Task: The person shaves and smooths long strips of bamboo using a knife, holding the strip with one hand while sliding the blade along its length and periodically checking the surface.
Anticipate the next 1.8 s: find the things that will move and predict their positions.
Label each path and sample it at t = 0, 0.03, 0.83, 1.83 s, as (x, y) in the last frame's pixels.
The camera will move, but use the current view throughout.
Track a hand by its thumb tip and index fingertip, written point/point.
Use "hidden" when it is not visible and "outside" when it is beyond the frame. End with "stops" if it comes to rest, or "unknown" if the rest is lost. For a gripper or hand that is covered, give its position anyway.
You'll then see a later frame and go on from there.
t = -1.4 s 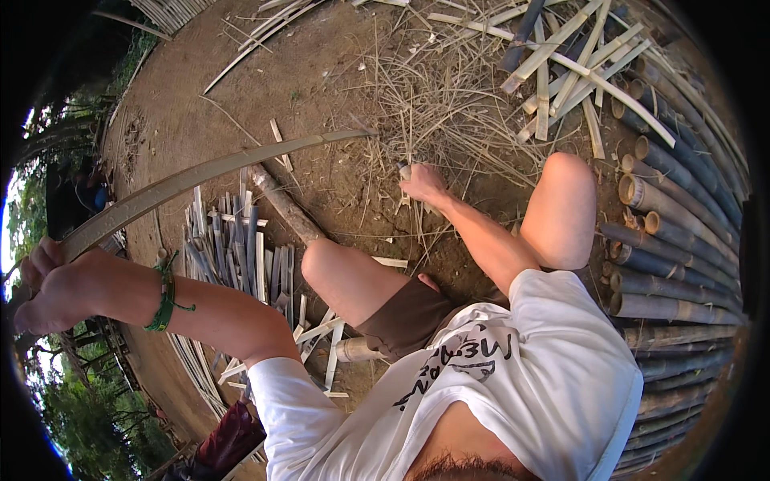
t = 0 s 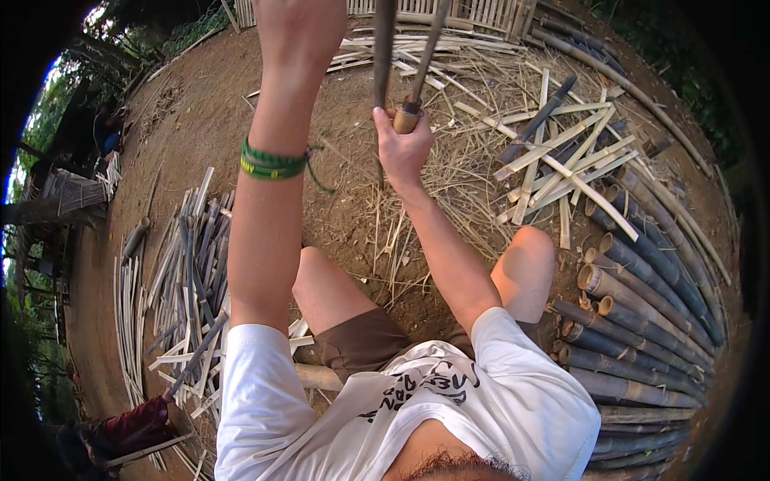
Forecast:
long dark-skinned bamboo strip: (384, 42) (397, 43) (257, 164) (322, 164)
knife with wooden handle: (420, 79) (432, 73) (446, 105) (402, 188)
right hand: (378, 112)/(390, 118) (386, 107)/(399, 113) (407, 119)/(418, 123) (418, 220)/(425, 245)

